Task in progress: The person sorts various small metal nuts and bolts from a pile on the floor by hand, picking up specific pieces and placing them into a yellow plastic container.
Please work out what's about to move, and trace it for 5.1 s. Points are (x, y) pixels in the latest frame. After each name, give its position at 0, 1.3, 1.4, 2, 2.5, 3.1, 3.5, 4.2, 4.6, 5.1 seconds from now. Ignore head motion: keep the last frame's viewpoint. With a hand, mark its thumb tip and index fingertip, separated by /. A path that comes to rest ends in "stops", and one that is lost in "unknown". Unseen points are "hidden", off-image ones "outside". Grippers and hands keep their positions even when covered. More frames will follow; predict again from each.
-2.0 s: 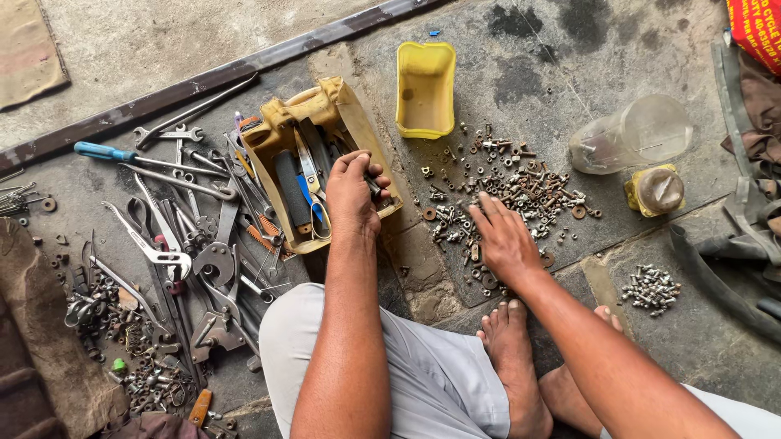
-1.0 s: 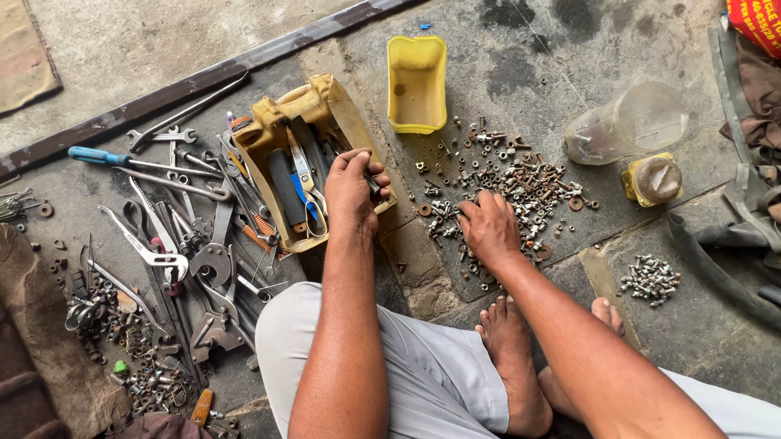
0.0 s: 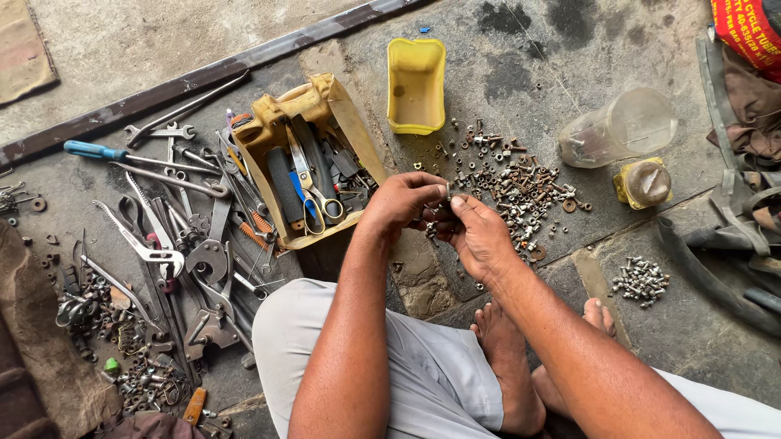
small steel nut: (449, 195) (429, 169) (430, 171) (447, 188) (465, 190) (478, 191) (478, 193) (467, 209) (510, 215) (446, 214)
left hand: (441, 190)/(445, 188) (421, 169)/(418, 167) (424, 172)/(422, 171) (441, 188)/(438, 188) (461, 197)/(457, 193) (470, 196)/(466, 193) (472, 201)/(467, 189) (463, 205)/(458, 222) (439, 199)/(431, 203) (441, 220)/(432, 218)
right hand: (457, 200)/(444, 199) (439, 167)/(437, 160) (438, 172)/(434, 166) (453, 185)/(449, 177) (467, 180)/(474, 203) (484, 187)/(474, 174) (489, 186)/(479, 173) (474, 214)/(471, 197) (511, 228)/(513, 223) (450, 219)/(449, 213)

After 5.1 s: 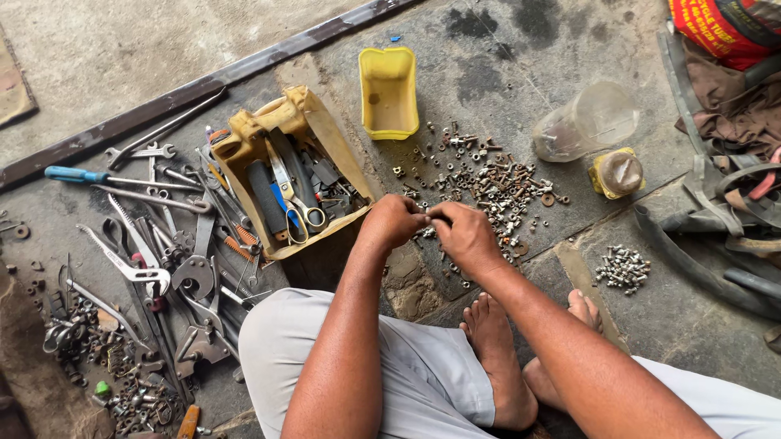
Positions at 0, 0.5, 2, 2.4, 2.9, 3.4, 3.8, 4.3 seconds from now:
small steel nut: (430, 217) (393, 265) (385, 272) stops
left hand: (427, 223)/(418, 221) (354, 163)/(354, 156) (351, 166)/(350, 157) (350, 165)/(349, 158) (354, 167)/(353, 158) (360, 172)/(356, 161) (364, 171)/(361, 159) (366, 171)/(364, 160)
right hand: (434, 221)/(433, 215) (397, 273)/(399, 264) (442, 217)/(430, 199) (418, 193)/(401, 174) (465, 220)/(455, 199) (432, 256)/(411, 235) (457, 244)/(444, 222) (437, 224)/(435, 211)

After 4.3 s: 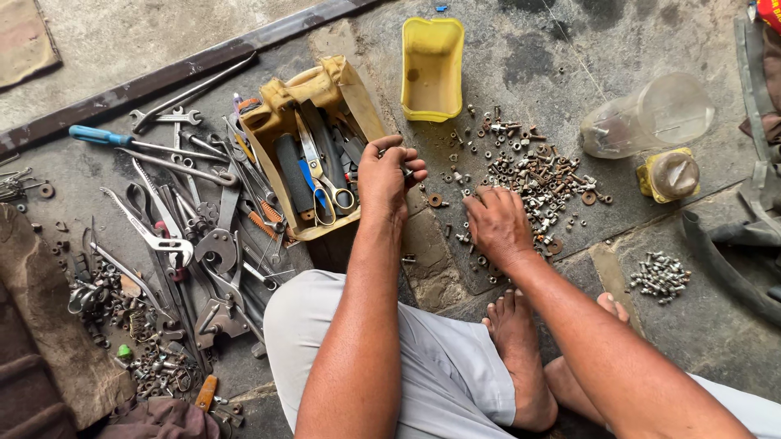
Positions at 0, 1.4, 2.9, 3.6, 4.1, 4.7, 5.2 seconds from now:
small dark hex nut: hidden (502, 201) (404, 252) (398, 249) (406, 253) stops
left hand: (401, 152)/(400, 139) (402, 155)/(400, 142) (387, 145)/(384, 132) (390, 148)/(387, 135) (395, 151)/(394, 137) (407, 156)/(406, 140) (410, 159)/(410, 140)
right hand: (468, 214)/(467, 199) (503, 215)/(510, 195) (410, 259)/(408, 247) (410, 262)/(404, 256) (492, 229)/(470, 207) (507, 248)/(487, 224) (493, 255)/(480, 235)

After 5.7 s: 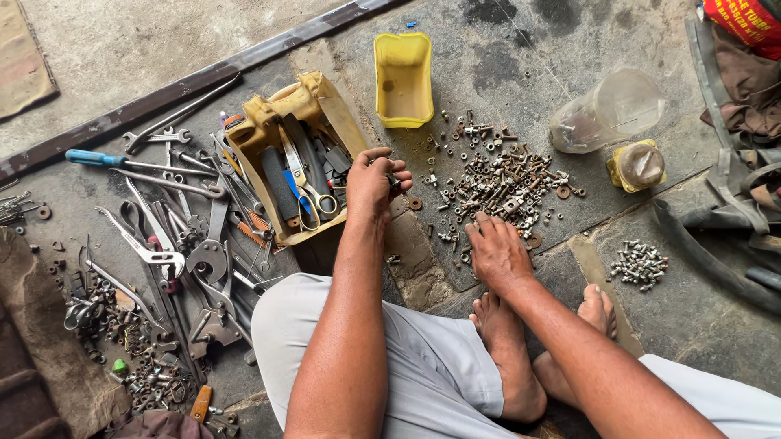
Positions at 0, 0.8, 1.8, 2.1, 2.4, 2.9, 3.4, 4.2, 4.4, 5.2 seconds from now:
small metal nut: hidden hidden (409, 238) (387, 252) (392, 259) (392, 259) (392, 259) (392, 259) (392, 259) hidden
small metal nut: hidden hidden hidden hidden hidden hidden (433, 171) (482, 203) (472, 227) (398, 254)
left hand: (388, 165)/(388, 150) (385, 168)/(386, 150) (372, 159)/(372, 147) (377, 163)/(375, 148) (378, 163)/(377, 148) (376, 163)/(374, 149) (377, 162)/(375, 149) (392, 161)/(391, 146) (387, 158)/(387, 142) (383, 165)/(382, 150)
right hand: (478, 242)/(471, 224) (459, 241)/(449, 223) (416, 252)/(416, 246) (397, 259)/(393, 252) (414, 238)/(410, 235) (441, 191)/(443, 179) (438, 173)/(438, 177) (488, 206)/(484, 195) (473, 224)/(470, 220) (406, 259)/(405, 255)

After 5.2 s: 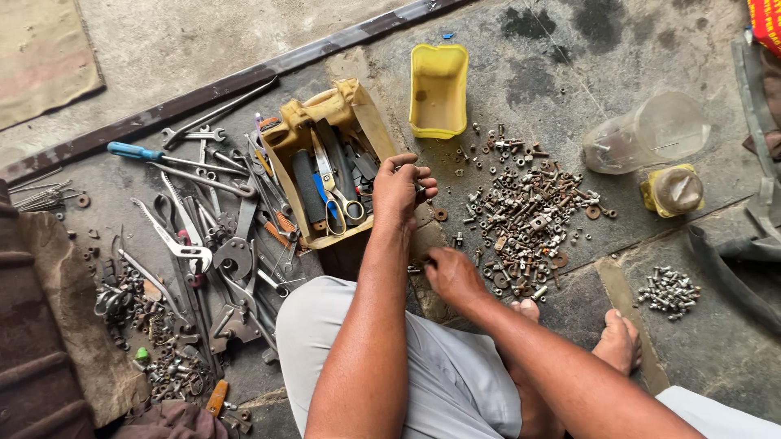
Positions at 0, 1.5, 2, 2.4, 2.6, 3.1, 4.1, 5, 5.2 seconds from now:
small silver nut: hidden hidden hidden hidden hidden (515, 244) (489, 253) (449, 227) (472, 204)
left hand: (414, 172)/(414, 157) (419, 173)/(420, 157) (420, 175)/(421, 159) (421, 177)/(421, 160) (424, 177)/(425, 160) (425, 178)/(426, 163) (429, 172)/(431, 159) (449, 179)/(445, 177) (465, 203)/(455, 207)
right hand: (429, 267)/(428, 263) (537, 246)/(518, 230) (538, 245)/(518, 227) (546, 268)/(528, 253) (532, 267)/(517, 251) (506, 248)/(517, 244) (495, 249)/(490, 245) (451, 233)/(452, 230) (476, 207)/(480, 201)

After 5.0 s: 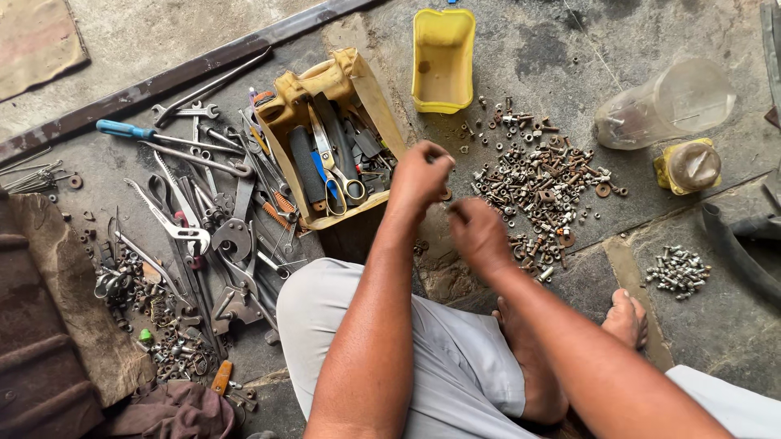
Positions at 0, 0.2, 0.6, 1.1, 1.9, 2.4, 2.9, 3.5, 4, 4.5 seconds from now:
small silver nut: (449, 209) (474, 185) (492, 182) (489, 181) (481, 182) (481, 182) (481, 184) (424, 238) stops
left hand: (450, 159)/(446, 158) (467, 184)/(456, 188) (473, 182)/(465, 186) (474, 175)/(464, 181) (479, 180)/(469, 187) (481, 179)/(470, 190) (476, 177)/(464, 187) (451, 153)/(450, 157) (449, 154)/(450, 154) (460, 164)/(460, 149)
right hand: (452, 216)/(453, 212) (478, 188)/(482, 183) (496, 186)/(489, 176) (493, 185)/(489, 176) (484, 187)/(482, 180) (486, 188)/(487, 180) (484, 190)/(484, 183) (424, 243)/(429, 231) (515, 234)/(507, 214) (550, 244)/(526, 210)

